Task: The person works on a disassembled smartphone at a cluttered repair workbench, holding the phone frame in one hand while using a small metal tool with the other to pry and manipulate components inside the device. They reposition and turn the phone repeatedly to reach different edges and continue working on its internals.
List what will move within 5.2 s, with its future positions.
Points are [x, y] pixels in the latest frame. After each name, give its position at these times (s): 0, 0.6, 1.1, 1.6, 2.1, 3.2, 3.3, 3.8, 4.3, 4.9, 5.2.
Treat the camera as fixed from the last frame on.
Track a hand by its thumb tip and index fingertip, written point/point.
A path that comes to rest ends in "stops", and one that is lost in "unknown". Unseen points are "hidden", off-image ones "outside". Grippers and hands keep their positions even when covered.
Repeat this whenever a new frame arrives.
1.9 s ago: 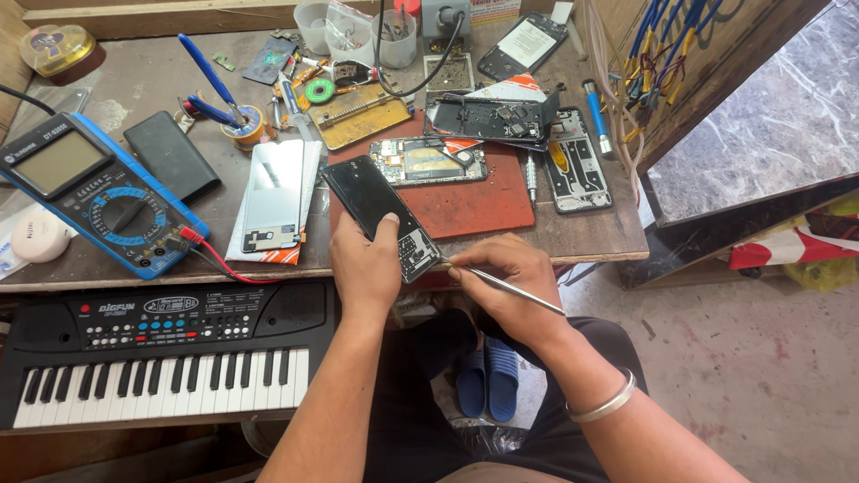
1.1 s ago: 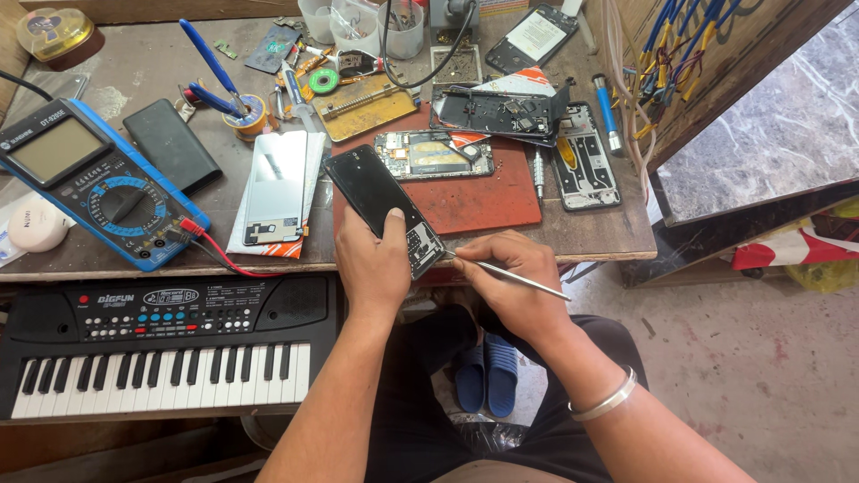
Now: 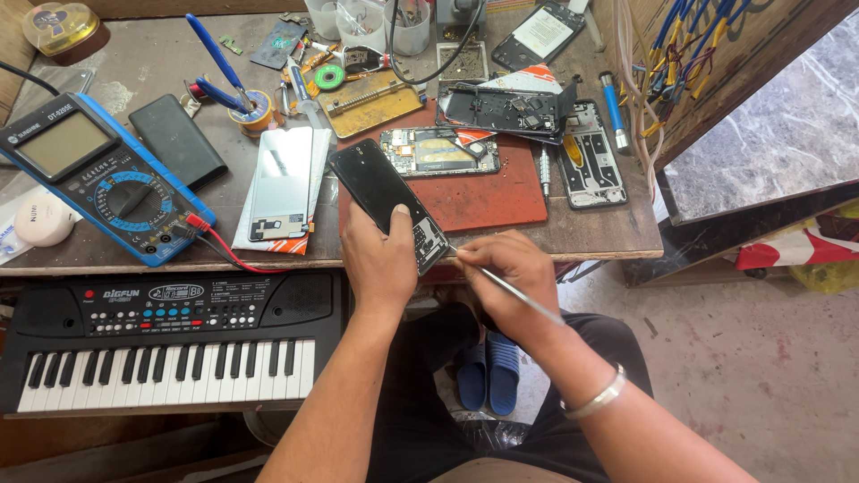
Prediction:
metal tweezers: [507, 287] [497, 286] [525, 250] [517, 237] [511, 252] [514, 235] [513, 235] [535, 237] [520, 228] stops
right hand: [460, 263]/[465, 257] [457, 253]/[460, 247] [474, 244]/[482, 233] [462, 236]/[469, 238] [458, 242]/[464, 239] [460, 239]/[467, 240] [458, 240]/[465, 240] [469, 237]/[481, 237] [461, 230]/[472, 230] [466, 220]/[472, 224] [459, 224]/[469, 227]

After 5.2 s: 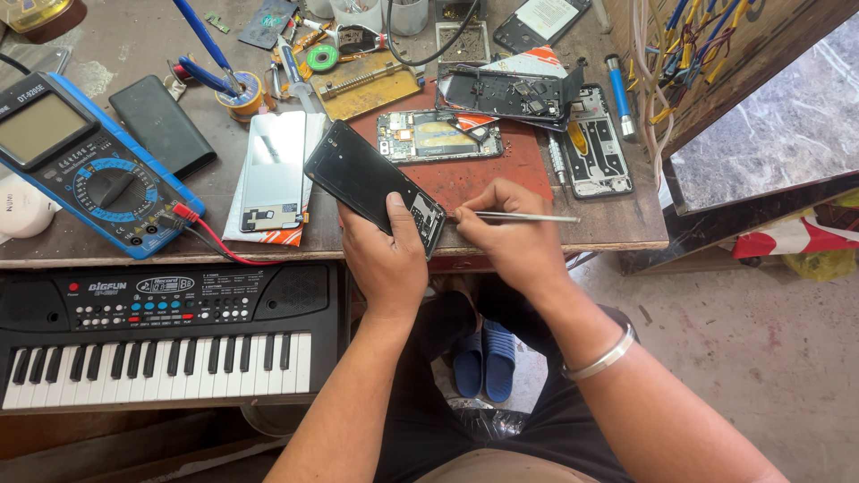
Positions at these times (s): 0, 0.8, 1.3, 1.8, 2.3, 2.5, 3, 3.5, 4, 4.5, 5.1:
black smartphone frame: [374, 189] [377, 188] [376, 188] [375, 185] [378, 186] [378, 186] [416, 198] [403, 160] [426, 180] [437, 185] [437, 183]
metal tweezers: [514, 217] [516, 219] [517, 217] [499, 250] [518, 222] [544, 235] [524, 249] [532, 246] [538, 233] [562, 278] [553, 252]
left hand: [396, 195]/[370, 179] [399, 196]/[369, 177] [398, 197]/[367, 177] [393, 187]/[356, 167] [391, 183]/[371, 178] [386, 183]/[378, 167] [420, 196]/[418, 181] [409, 161]/[404, 139] [429, 179]/[429, 155] [445, 191]/[409, 140] [444, 190]/[398, 143]
right hand: [458, 214]/[469, 217] [460, 215]/[471, 216] [459, 214]/[471, 216] [449, 221]/[460, 218] [470, 202]/[478, 192] [491, 187]/[473, 187] [479, 188]/[498, 200] [474, 200]/[508, 203] [504, 185]/[528, 183] [512, 238]/[521, 225] [496, 232]/[506, 230]

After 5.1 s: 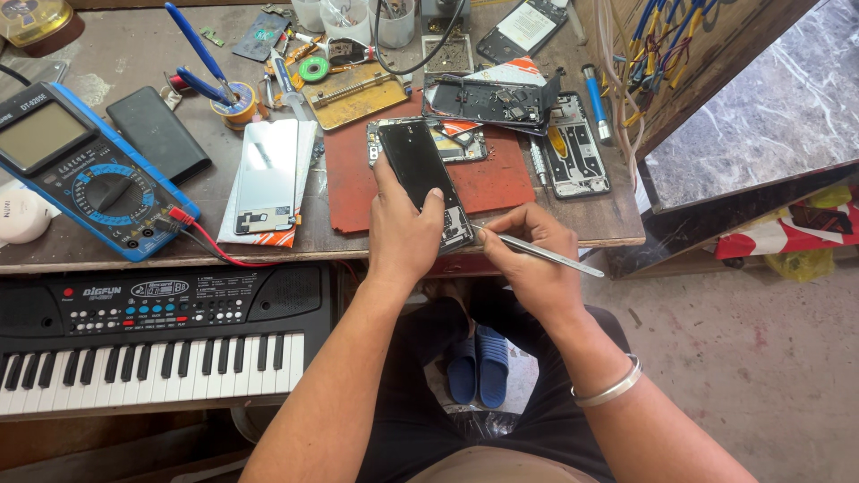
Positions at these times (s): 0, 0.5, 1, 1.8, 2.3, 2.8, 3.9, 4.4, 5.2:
metal tweezers: [538, 251] [529, 225] [530, 235] [514, 216] [522, 240] [499, 203] [524, 247] [484, 163] [493, 165]
left hand: [433, 193]/[388, 149] [433, 191]/[389, 148] [432, 189]/[393, 150] [435, 191]/[390, 153] [436, 191]/[389, 150] [433, 192]/[397, 155] [434, 199]/[393, 156] [434, 200]/[403, 154] [436, 204]/[421, 160]
right hand: [484, 234]/[493, 231] [471, 210]/[483, 214] [472, 216]/[485, 219] [463, 196]/[473, 197] [472, 216]/[482, 221] [452, 183]/[464, 184] [470, 224]/[483, 226] [437, 143]/[447, 141] [445, 144]/[460, 146]

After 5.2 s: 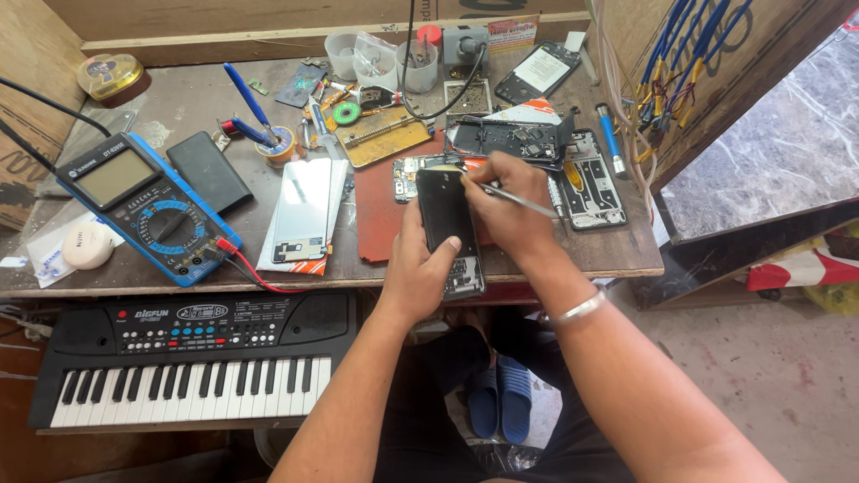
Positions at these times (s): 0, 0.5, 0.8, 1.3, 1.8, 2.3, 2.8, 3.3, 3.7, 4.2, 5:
black smartphone frame: [448, 232] [458, 244] [448, 241] [443, 238] [443, 234] [444, 229] [452, 242] [458, 250] [452, 199] [427, 224] [419, 219]
metal tweezers: [511, 197] [533, 224] [538, 213] [561, 240] [557, 249] [524, 260] [561, 248] [557, 237] [570, 239] [553, 244] [555, 244]
left hand: [456, 235]/[442, 193] [460, 254]/[454, 202] [448, 250]/[447, 196] [442, 245]/[444, 198] [446, 241]/[435, 190] [444, 242]/[429, 191] [451, 254]/[449, 199] [455, 255]/[461, 204] [406, 226]/[419, 178] [455, 259]/[409, 186] [450, 256]/[396, 176]
right hand: [465, 178]/[479, 180] [486, 197]/[495, 198] [486, 190]/[495, 188] [504, 210]/[510, 210] [493, 206]/[497, 204] [471, 223]/[493, 216] [507, 196]/[534, 195] [500, 204]/[527, 197] [515, 190]/[548, 184] [501, 201]/[527, 200] [495, 211]/[528, 197]

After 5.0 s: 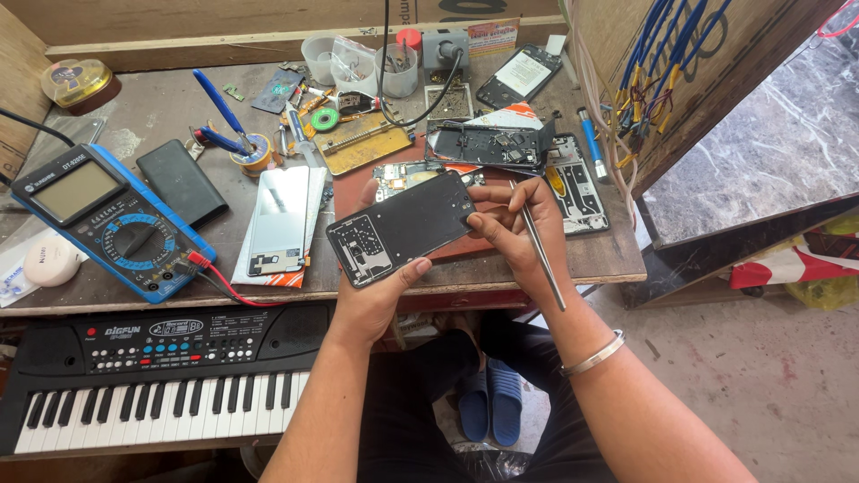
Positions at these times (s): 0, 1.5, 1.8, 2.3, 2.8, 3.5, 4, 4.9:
black smartphone frame: [401, 227] [377, 178] [372, 189] [396, 207] [435, 183] [405, 202] [402, 200] [394, 206]
metal tweezers: [540, 251] [550, 217] [527, 203] [533, 216] stops
left hand: [433, 265]/[376, 183] [408, 216]/[379, 187] [413, 224]/[375, 177] [429, 222]/[401, 181] [371, 180]/[320, 143] [428, 218]/[323, 136] [409, 207]/[341, 144] [389, 193]/[334, 144]
right hand: [479, 217]/[511, 202] [549, 230]/[556, 209] [523, 216]/[536, 184] [437, 248]/[438, 197] [468, 212]/[464, 182] [419, 238]/[418, 202] [429, 258]/[413, 198] [421, 260]/[406, 198]

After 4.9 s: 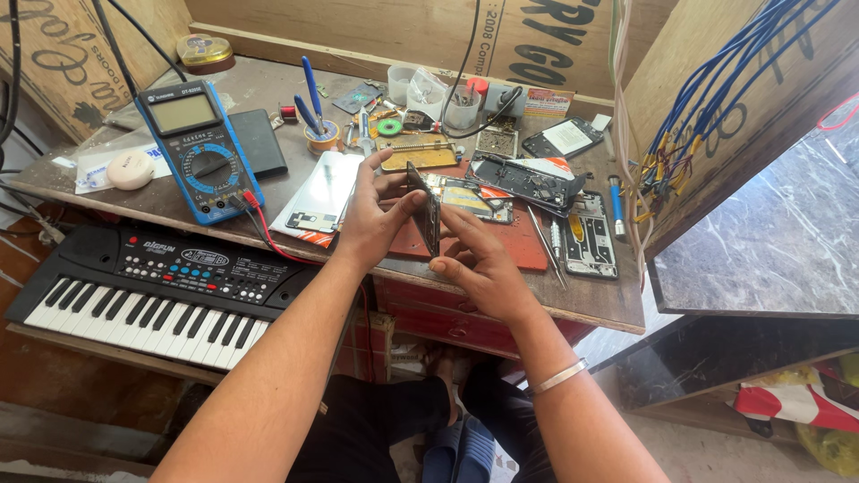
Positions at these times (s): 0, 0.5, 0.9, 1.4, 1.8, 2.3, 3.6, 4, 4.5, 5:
black smartphone frame: [424, 211] [422, 210] [421, 210] [423, 208] [424, 211] [422, 208] [439, 209] [450, 207] [465, 202] [493, 226]
left hand: [425, 194]/[390, 148] [422, 195]/[390, 150] [422, 195]/[391, 149] [427, 208]/[392, 149] [425, 200]/[394, 151] [424, 191]/[393, 150] [429, 196]/[395, 150] [424, 206]/[394, 154] [439, 243]/[433, 208] [445, 250]/[462, 207]
right hand: [433, 265]/[437, 207] [431, 266]/[435, 208] [429, 268]/[434, 207] [436, 277]/[438, 213] [435, 267]/[440, 209] [432, 257]/[437, 203] [459, 269]/[462, 188] [459, 256]/[481, 194] [484, 245]/[508, 214] [460, 249]/[493, 240]

